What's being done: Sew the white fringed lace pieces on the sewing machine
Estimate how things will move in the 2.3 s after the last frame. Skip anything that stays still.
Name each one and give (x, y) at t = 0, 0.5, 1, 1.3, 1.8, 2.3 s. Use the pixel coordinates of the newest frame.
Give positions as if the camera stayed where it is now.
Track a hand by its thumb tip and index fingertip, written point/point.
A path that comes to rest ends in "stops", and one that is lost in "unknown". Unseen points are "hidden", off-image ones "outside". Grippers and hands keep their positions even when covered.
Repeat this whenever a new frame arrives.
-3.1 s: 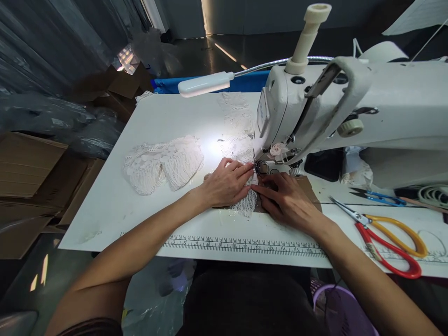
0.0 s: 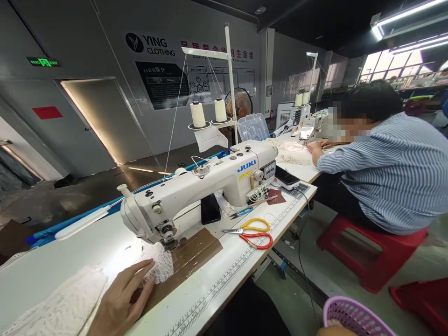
white fringed lace piece: (157, 263) (161, 263) (165, 260) stops
left hand: (149, 280)/(158, 266) (159, 284)/(167, 276) (164, 276)/(166, 278) (156, 270)/(159, 272) (164, 276)/(168, 275) (165, 278)/(169, 280)

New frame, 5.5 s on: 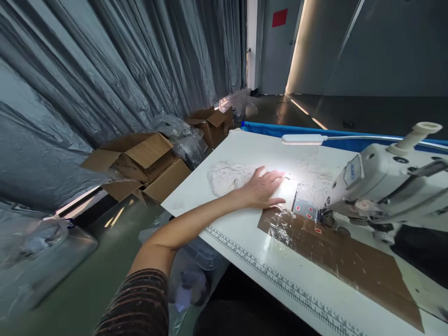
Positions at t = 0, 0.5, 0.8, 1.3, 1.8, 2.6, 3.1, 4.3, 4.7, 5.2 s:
white fringed lace piece: hidden hidden hidden (300, 279) (277, 224) (277, 222) (322, 245) hidden (316, 239) (292, 239)
left hand: (283, 202)/(283, 183) (223, 170)/(226, 170) (232, 174)/(234, 174) (317, 270)/(320, 261) (265, 192)/(263, 193) (274, 248)/(284, 247) (300, 222)/(300, 214) (306, 213)/(308, 201) (295, 250)/(302, 246) (296, 228)/(290, 209)

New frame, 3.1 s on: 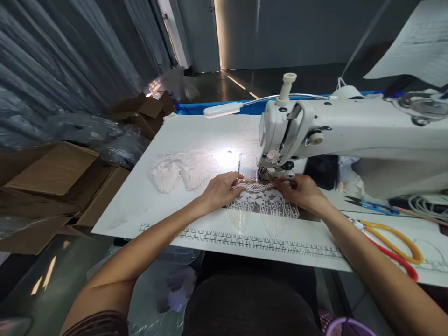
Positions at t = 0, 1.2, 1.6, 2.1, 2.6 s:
white fringed lace piece: (265, 199) hidden (258, 197) (241, 205) (239, 201)
left hand: (245, 188)/(244, 181) (249, 178)/(250, 167) (245, 213)/(250, 206) (240, 195)/(235, 180) (238, 192)/(232, 178)

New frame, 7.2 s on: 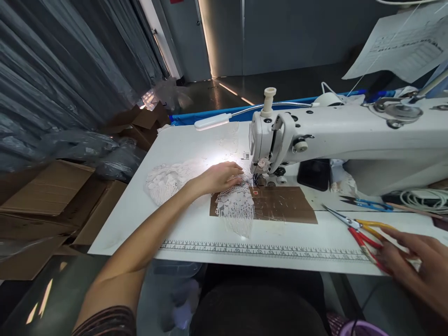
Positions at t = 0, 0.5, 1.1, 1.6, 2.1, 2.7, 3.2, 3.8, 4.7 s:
red and yellow handled scissors: (370, 235) (358, 231) (249, 214) (245, 203) (247, 212) (251, 223) (245, 217) (306, 233) (314, 221)
white fringed lace piece: (239, 168) (231, 168) (226, 168) (228, 167) (220, 171) hidden hidden hidden (225, 173)
white fringed lace piece: hidden hidden hidden hidden (233, 177) (226, 197) (220, 197) (281, 207) (370, 222)
left hand: (240, 180)/(242, 177) (230, 175)/(231, 177) (230, 174)/(228, 183) (230, 163)/(227, 165) (232, 165)/(221, 173) (222, 201)/(231, 182) (218, 199)/(228, 182) (221, 226)/(238, 190) (218, 168)/(221, 167)
right hand: (380, 247)/(371, 232) (365, 249)/(359, 222) (255, 204)/(257, 228) (246, 195)/(253, 216) unknown

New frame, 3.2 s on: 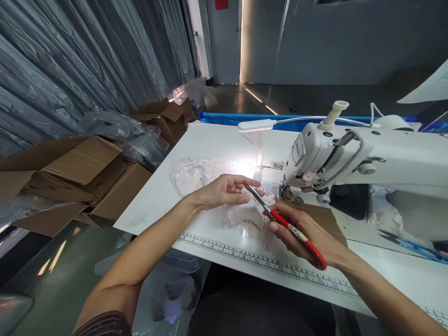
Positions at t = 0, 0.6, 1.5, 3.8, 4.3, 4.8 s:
red and yellow handled scissors: (288, 229) (340, 261) (356, 249) stops
white fringed lace piece: hidden hidden (254, 177) (262, 182) (267, 188) (269, 187)
white fringed lace piece: (251, 222) (251, 222) (251, 222) (262, 213) (250, 229) (250, 229)
white fringed lace piece: (253, 201) (316, 226) (418, 268) (415, 261) (422, 259) (422, 259)
left hand: (254, 202)/(263, 188) (256, 231)/(274, 198) (249, 171)/(251, 171) (268, 248)/(268, 235) (272, 187)/(274, 188) (273, 185)/(277, 186)
right hand: (268, 230)/(272, 231) (328, 257)/(328, 228) (442, 279)/(438, 250) (369, 255)/(386, 231) (291, 222)/(282, 207) (279, 215)/(271, 204)

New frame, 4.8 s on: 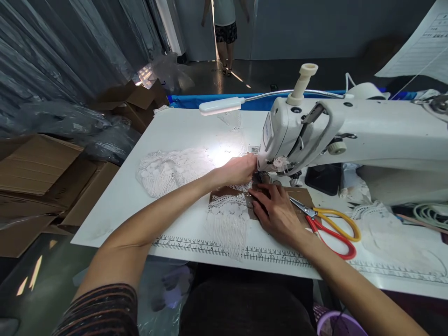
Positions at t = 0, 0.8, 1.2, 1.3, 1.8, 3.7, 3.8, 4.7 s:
white fringed lace piece: (246, 175) (247, 181) (248, 173) (248, 173) (249, 166) (249, 161) stops
white fringed lace piece: (228, 221) (228, 221) (228, 221) (228, 221) (228, 221) (244, 203) stops
left hand: (250, 173)/(255, 173) (248, 173)/(250, 170) (254, 182)/(259, 178) (255, 181)/(259, 178) (248, 182)/(257, 185) (242, 223)/(243, 213) (243, 226)/(243, 221) (246, 236)/(245, 229)
right hand: (257, 204)/(250, 193) (261, 204)/(254, 190) (261, 200)/(257, 186) stops

